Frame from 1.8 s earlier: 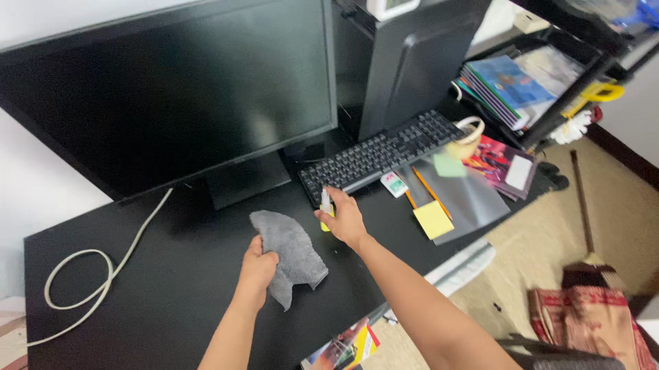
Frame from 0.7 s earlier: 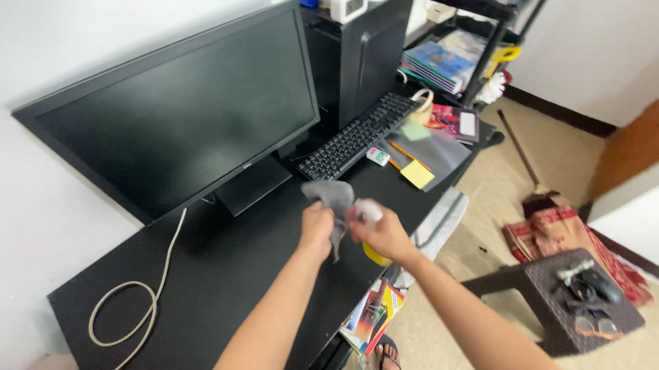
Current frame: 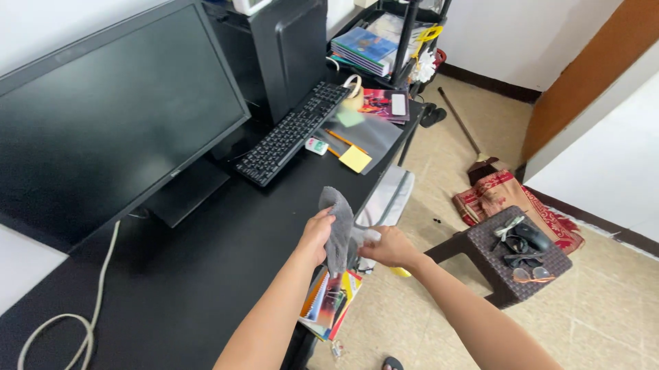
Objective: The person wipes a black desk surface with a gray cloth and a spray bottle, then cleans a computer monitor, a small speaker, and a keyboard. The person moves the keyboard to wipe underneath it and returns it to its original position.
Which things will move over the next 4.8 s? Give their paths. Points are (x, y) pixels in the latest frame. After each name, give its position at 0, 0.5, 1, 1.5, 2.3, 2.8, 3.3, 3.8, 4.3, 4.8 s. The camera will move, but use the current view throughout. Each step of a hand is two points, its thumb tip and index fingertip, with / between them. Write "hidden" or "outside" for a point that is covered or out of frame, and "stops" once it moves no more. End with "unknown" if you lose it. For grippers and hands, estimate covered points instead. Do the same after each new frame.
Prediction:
gray cloth: (340, 226) (391, 225) (426, 225) (436, 228) (417, 246) (376, 223) (407, 215) (366, 230) (280, 263) (243, 267)
yellow spray bottle: (387, 257) (434, 246) (476, 247) (481, 246) (474, 254) (447, 245) (456, 242) (424, 241) (332, 230) (312, 228)
left hand: (332, 216)/(338, 206) (387, 213)/(386, 203) (421, 211)/(417, 202) (431, 214)/(427, 205) (418, 225)/(396, 220) (378, 209)/(365, 199) (411, 197)/(409, 196) (354, 217)/(355, 220) (266, 237)/(261, 248) (235, 255)/(237, 244)
right hand: (360, 251)/(370, 237) (408, 242)/(419, 238) (453, 242)/(450, 231) (461, 243)/(463, 237) (455, 250)/(451, 245) (423, 243)/(419, 234) (430, 237)/(430, 227) (400, 236)/(398, 232) (312, 218)/(325, 211) (299, 225)/(327, 196)

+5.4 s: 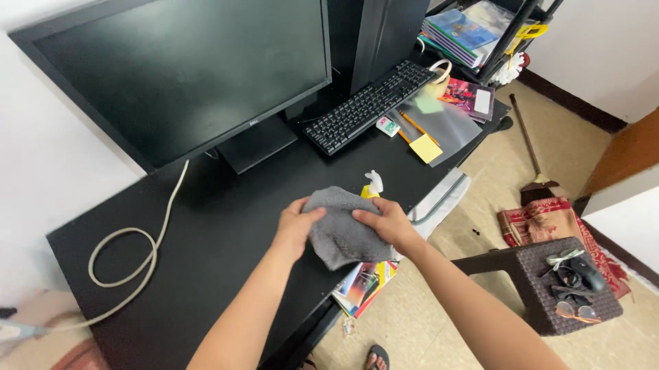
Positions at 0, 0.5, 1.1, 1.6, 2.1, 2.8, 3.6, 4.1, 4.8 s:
gray cloth: (343, 226) (327, 203) (316, 215) (244, 223) (224, 215) (278, 158) (242, 175) (243, 165) (288, 142)
left hand: (325, 210)/(319, 199) (283, 235)/(271, 228) (241, 246)/(239, 236) (189, 251)/(194, 240) (204, 224)/(205, 215) (228, 180)/(217, 166) (223, 174)/(208, 165) (214, 174)/(201, 164) (219, 170)/(212, 162)
right hand: (356, 213)/(357, 210) (337, 234)/(334, 206) (299, 232)/(306, 205) (241, 246)/(242, 221) (226, 236)/(209, 223) (257, 139)/(259, 132) (214, 159)/(219, 160) (253, 173)/(240, 167) (261, 137)/(259, 126)

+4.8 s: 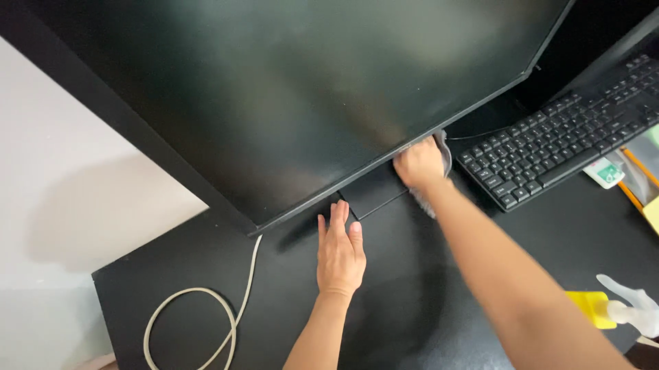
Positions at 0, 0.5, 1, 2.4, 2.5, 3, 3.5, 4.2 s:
gray cloth: (435, 173) (357, 231) (373, 248) (437, 297) (350, 329) outside outside outside
yellow spray bottle: (604, 310) (604, 310) (604, 310) (604, 310) (604, 310) (604, 310) (635, 311) outside
white power cord: (231, 325) (231, 325) (194, 311) (172, 313) (176, 323) (203, 319) stops
left hand: (355, 220)/(341, 200) (316, 229)/(303, 210) (251, 286)/(258, 255) (217, 337)/(219, 317) (252, 351)/(254, 330) outside/(452, 355) outside/(637, 272) outside
right hand: (394, 158)/(391, 140) (340, 259)/(329, 239) (331, 260)/(349, 232) (386, 296)/(403, 264) (318, 352)/(327, 309) outside outside outside/(641, 304)

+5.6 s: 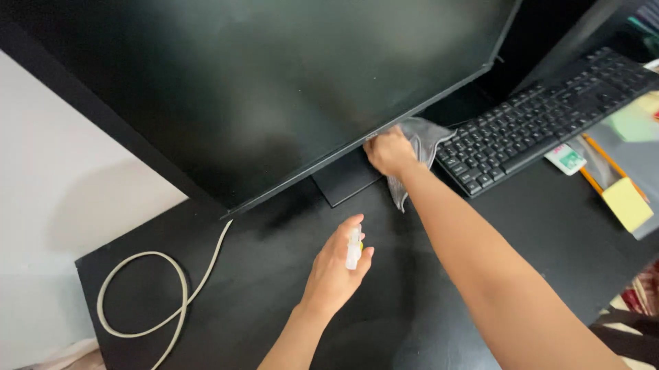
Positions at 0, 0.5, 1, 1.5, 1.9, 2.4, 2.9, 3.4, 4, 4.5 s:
gray cloth: (417, 149) (364, 161) (456, 210) (513, 232) stops
yellow spray bottle: (355, 247) (325, 231) (398, 234) (450, 241) stops
black computer monitor: (263, 77) (263, 77) (263, 77) (263, 77) (363, 40) (366, 37) (312, 59) (285, 81) (291, 88) (266, 89)
left hand: (370, 251)/(360, 217) (344, 230)/(317, 203) (422, 244)/(392, 207) (368, 171)/(332, 143) (234, 139)/(161, 136) (180, 170)/(185, 164) (105, 201)/(119, 182) (69, 226)/(96, 205) (71, 237)/(89, 222) (280, 249)/(242, 233)
right hand: (365, 142)/(369, 136) (335, 199)/(322, 175) (446, 239)/(432, 214) (529, 77)/(513, 79) outside outside outside/(493, 12) outside/(464, 26) (518, 10)/(470, 37) (521, 149)/(488, 153)

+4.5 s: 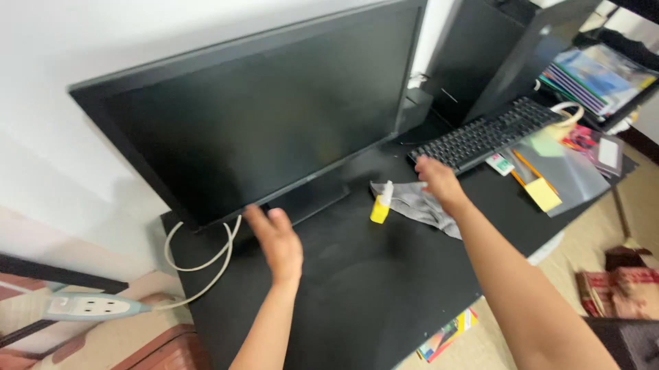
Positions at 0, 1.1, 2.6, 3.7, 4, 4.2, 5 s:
gray cloth: (417, 206) (398, 138) (483, 214) (421, 268) (478, 224) (362, 213) (504, 275)
yellow spray bottle: (382, 205) (362, 173) (371, 235) (378, 273) (340, 272) (341, 256) (457, 323)
left hand: (275, 210)/(250, 206) (363, 188)/(346, 175) (372, 241)/(364, 222) (382, 262)/(375, 238) (344, 258)/(335, 235) (343, 244)/(333, 223) (483, 304)/(466, 293)
right hand: (428, 155)/(416, 160) (341, 160)/(339, 145) (437, 222)/(443, 214) (420, 300)/(406, 284) (431, 218)/(449, 205) (330, 247)/(328, 229) (515, 265)/(496, 255)

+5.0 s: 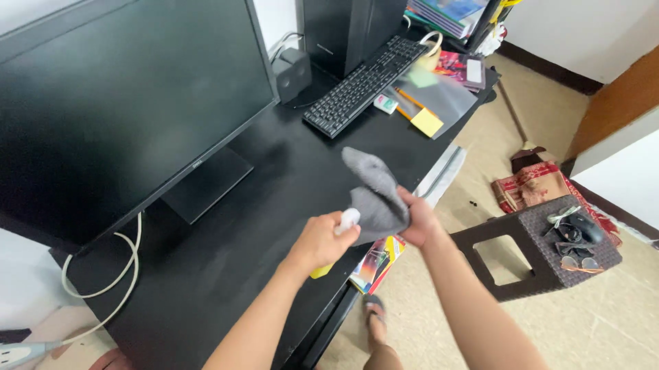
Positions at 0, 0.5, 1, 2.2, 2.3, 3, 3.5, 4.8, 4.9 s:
gray cloth: (378, 197) (415, 166) (391, 152) (359, 64) (355, 63) (356, 68) (325, 18) (342, 41) (341, 43)
yellow spray bottle: (332, 250) (402, 201) (346, 151) (360, 119) stops
small black speaker: (283, 80) (283, 80) (283, 80) (283, 80) (283, 80) (294, 75) hidden (324, 29) (332, 42)
left hand: (357, 227)/(349, 223) (427, 180)/(415, 181) (369, 134)/(358, 134) (306, 83)/(273, 78) (303, 84)/(267, 74) (306, 84)/(276, 67) (335, 67)/(311, 45) (341, 28)/(315, 27) (351, 46)/(318, 41)
right hand: (399, 187)/(384, 183) (432, 151)/(413, 160) (393, 184)/(381, 168) (373, 64)/(367, 51) (369, 63)/(362, 51) (370, 69)/(364, 58) (343, 49)/(339, 18) (356, 42)/(341, 44) (356, 47)/(342, 53)

